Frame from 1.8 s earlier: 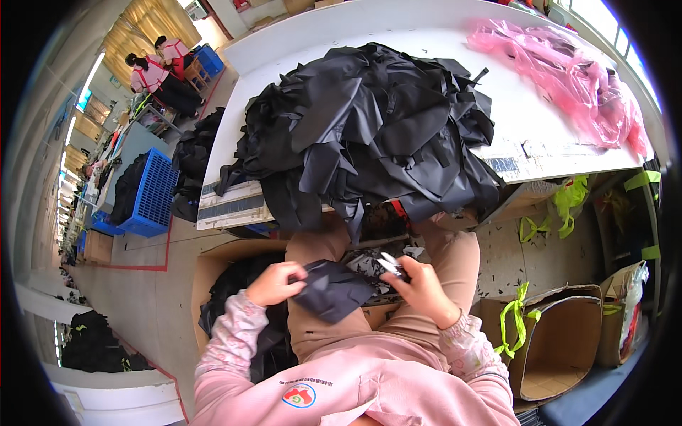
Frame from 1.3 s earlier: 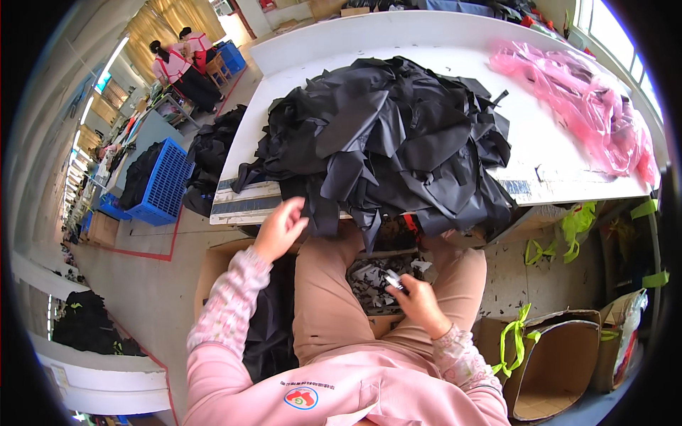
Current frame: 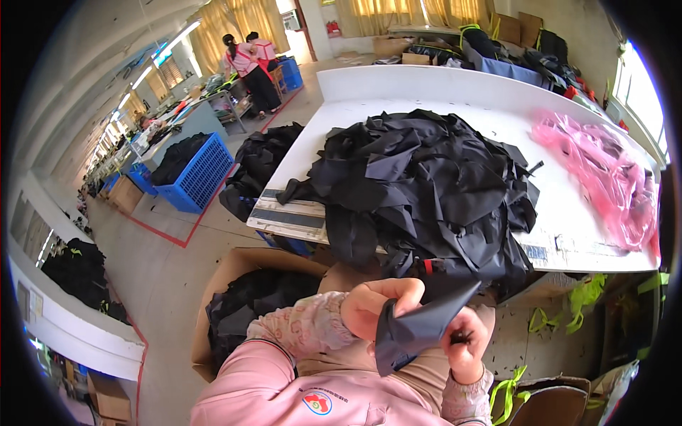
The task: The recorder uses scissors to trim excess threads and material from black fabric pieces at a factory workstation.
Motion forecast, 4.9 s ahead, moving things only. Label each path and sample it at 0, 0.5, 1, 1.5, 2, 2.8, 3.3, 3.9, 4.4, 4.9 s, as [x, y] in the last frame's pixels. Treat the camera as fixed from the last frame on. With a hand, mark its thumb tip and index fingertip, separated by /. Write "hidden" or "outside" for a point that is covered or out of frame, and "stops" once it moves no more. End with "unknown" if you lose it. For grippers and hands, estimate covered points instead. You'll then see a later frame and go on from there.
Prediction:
small thread snips: [460, 338] [453, 325] [455, 315] [458, 313] [438, 322] [439, 305] [431, 314] [432, 315] [435, 317] [431, 308]
black fabric piece: [416, 325] [414, 304] [403, 313] [409, 305] [412, 312] [399, 323] [404, 330] [407, 331] [408, 334] [407, 327]
left hand: [394, 309]/[393, 313] [378, 288]/[412, 291] [399, 298]/[409, 293] [397, 304]/[400, 296] [403, 312]/[403, 286] [410, 315]/[414, 306] [413, 309]/[418, 308] [411, 328]/[416, 317] [413, 330]/[413, 325] [403, 325]/[411, 319]
right hand: [438, 351]/[447, 311] [433, 318]/[442, 316] [437, 315]/[445, 315] [444, 310]/[449, 311] [421, 314]/[433, 294] [424, 316]/[431, 314] [417, 321]/[425, 319] [426, 316]/[434, 321] [426, 319]/[435, 320] [416, 312]/[420, 302]

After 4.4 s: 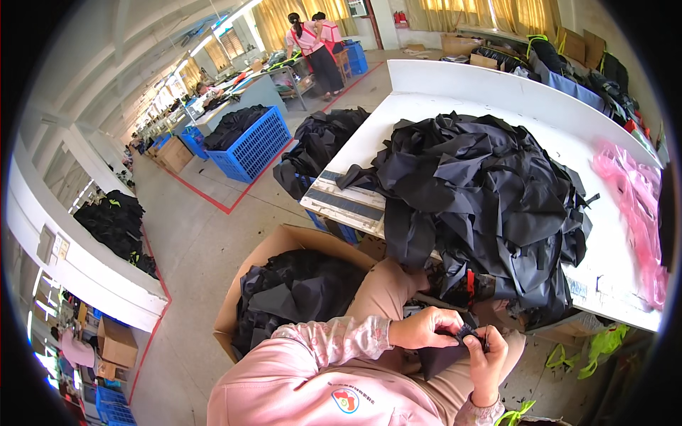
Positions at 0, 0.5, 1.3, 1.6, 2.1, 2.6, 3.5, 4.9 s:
small thread snips: [478, 339] [476, 328] [455, 331] [455, 331] [455, 331] [456, 334] [470, 338] [466, 348]
black fabric piece: [448, 349] [450, 343] [447, 312] [446, 311] [446, 316] [447, 322] [449, 330] [444, 350]
left hand: [454, 347]/[455, 342] [447, 340]/[458, 336] [443, 323]/[448, 317] [441, 323]/[447, 315] [443, 327]/[445, 321] [443, 331]/[445, 324] [443, 332]/[448, 328] [438, 352]/[443, 346]
right hand: [469, 339]/[477, 342] [461, 328]/[467, 319] [446, 334]/[443, 338] [443, 334]/[454, 336] [442, 335]/[454, 335] [442, 336]/[454, 339] [458, 344]/[470, 349] [458, 358]/[476, 356]

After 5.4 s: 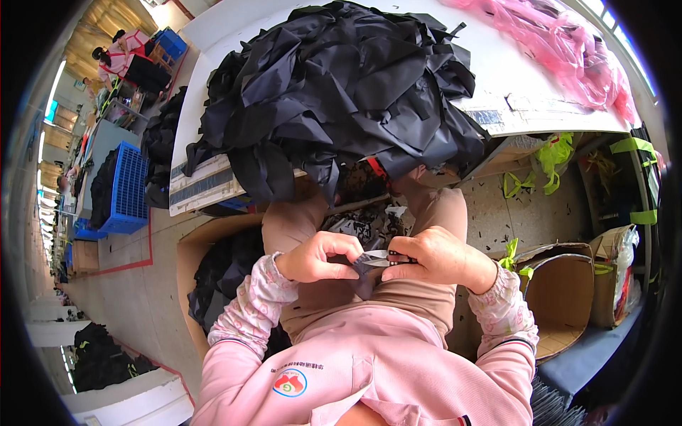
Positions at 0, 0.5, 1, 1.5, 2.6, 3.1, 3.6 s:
small thread snips: [389, 259] [389, 265] [386, 274] [381, 277] [390, 252] [383, 251] [380, 250]
black fabric piece: [364, 275] [360, 288] [360, 292] [362, 295] [360, 252] [363, 261] [365, 262]
left hand: [355, 275]/[355, 269] [350, 288]/[352, 284] [351, 292]/[354, 289] [351, 296]/[353, 295] [358, 253]/[360, 246] stops
right hand: [390, 277]/[403, 258] [392, 286]/[402, 264] [389, 293]/[400, 271] [384, 294]/[394, 274] [382, 271]/[400, 255] [375, 269]/[395, 256] [373, 267]/[391, 252]

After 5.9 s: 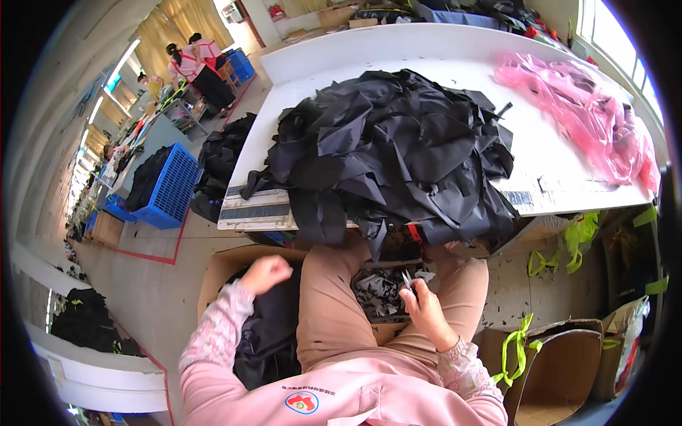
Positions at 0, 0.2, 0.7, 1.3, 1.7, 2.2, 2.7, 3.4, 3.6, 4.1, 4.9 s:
small thread snips: [410, 285] [402, 298] [456, 262] [385, 334] [413, 322] [457, 298] [464, 290] [449, 280] [443, 269] [452, 263] [437, 286]
black fabric piece: hidden hidden [416, 245] [364, 294] [441, 287] [424, 280] [429, 281] [404, 279] [393, 292] [400, 282] [384, 280]
left hand: [284, 283]/[281, 278] [313, 170]/[308, 168] [421, 301]/[421, 295] [365, 234]/[373, 224] [412, 307]/[429, 279] [407, 308]/[424, 291] [401, 296]/[388, 258] [390, 278]/[397, 270] [391, 274]/[402, 268] [393, 283]/[403, 279] [380, 267]/[389, 257]
right hand: [402, 294]/[411, 290] [396, 305]/[404, 302] [441, 270]/[437, 266] [379, 342]/[377, 330] [466, 292]/[474, 266] [433, 297]/[445, 282] [430, 291]/[448, 268] [424, 276]/[438, 264] [419, 270]/[429, 258] [429, 266]/[434, 257] [418, 279]/[424, 269]

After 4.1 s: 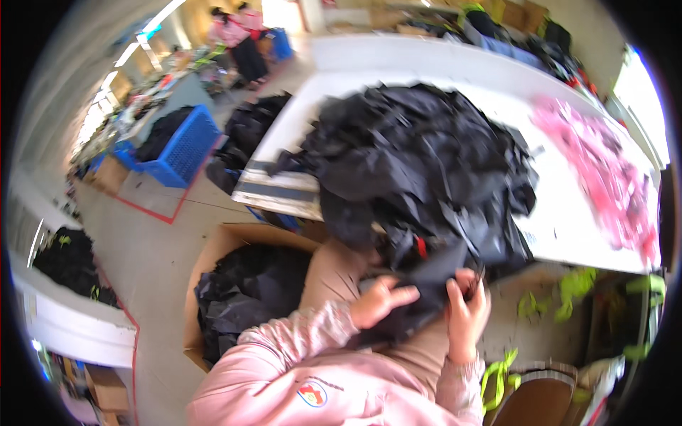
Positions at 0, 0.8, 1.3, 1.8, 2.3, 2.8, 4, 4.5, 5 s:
small thread snips: [474, 284] [457, 304] [422, 299] [451, 297] [485, 288] [495, 282] [443, 290] stops
black fabric piece: [421, 293] [406, 288] [414, 265] [398, 286] [419, 288] [424, 284] [437, 283] [417, 294] [415, 304]
left hand: [416, 292]/[423, 290] [406, 274]/[413, 267] [399, 283]/[429, 292] [412, 295]/[419, 283] [401, 282]/[407, 280] [398, 265]/[403, 262] [411, 283]/[414, 250] [408, 287]/[413, 275] [409, 281]/[415, 279]
right hand: [452, 283]/[458, 275] [440, 293]/[448, 285] [408, 296]/[416, 282] [425, 308]/[424, 297] [470, 291]/[472, 282] [474, 283]/[480, 273] [424, 284]/[439, 265] [427, 287]/[432, 282] [425, 293]/[430, 289]

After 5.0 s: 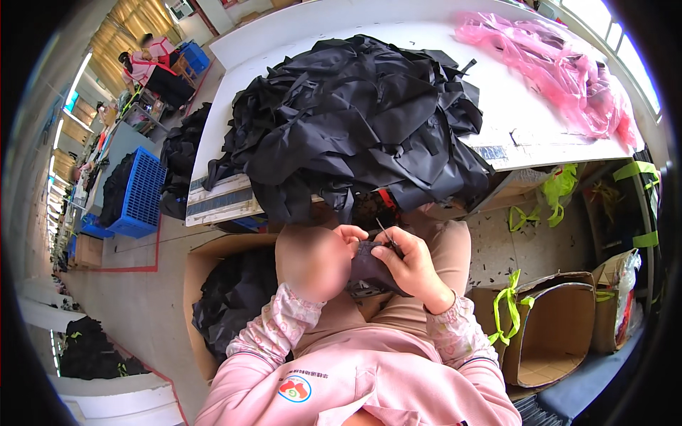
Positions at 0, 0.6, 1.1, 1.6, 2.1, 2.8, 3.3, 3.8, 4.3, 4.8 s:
small thread snips: [391, 241] [390, 240] [394, 233] [414, 231] [394, 233] [364, 261] [367, 259] [370, 258] [382, 262] [384, 270]
black fabric piece: [371, 266] [376, 272] [373, 273] [374, 266] [365, 247] [357, 235] [358, 235] [361, 237] [366, 261] [374, 279]
left hand: [356, 245]/[362, 240] [365, 267]/[368, 254] [359, 264]/[362, 257] [357, 265]/[361, 259] [365, 269]/[368, 260] [349, 255]/[350, 247] [353, 258]/[353, 251] [359, 266]/[358, 259] [356, 270]/[358, 264] [359, 281]/[361, 277]
right hand: [377, 251]/[381, 246] [377, 251]/[383, 249] [374, 253]/[374, 240] [389, 237]/[392, 224] [372, 250]/[380, 246] [355, 271]/[362, 275] [356, 269]/[373, 272] [358, 269]/[377, 272] [372, 275]/[387, 278] [378, 287]/[399, 278]

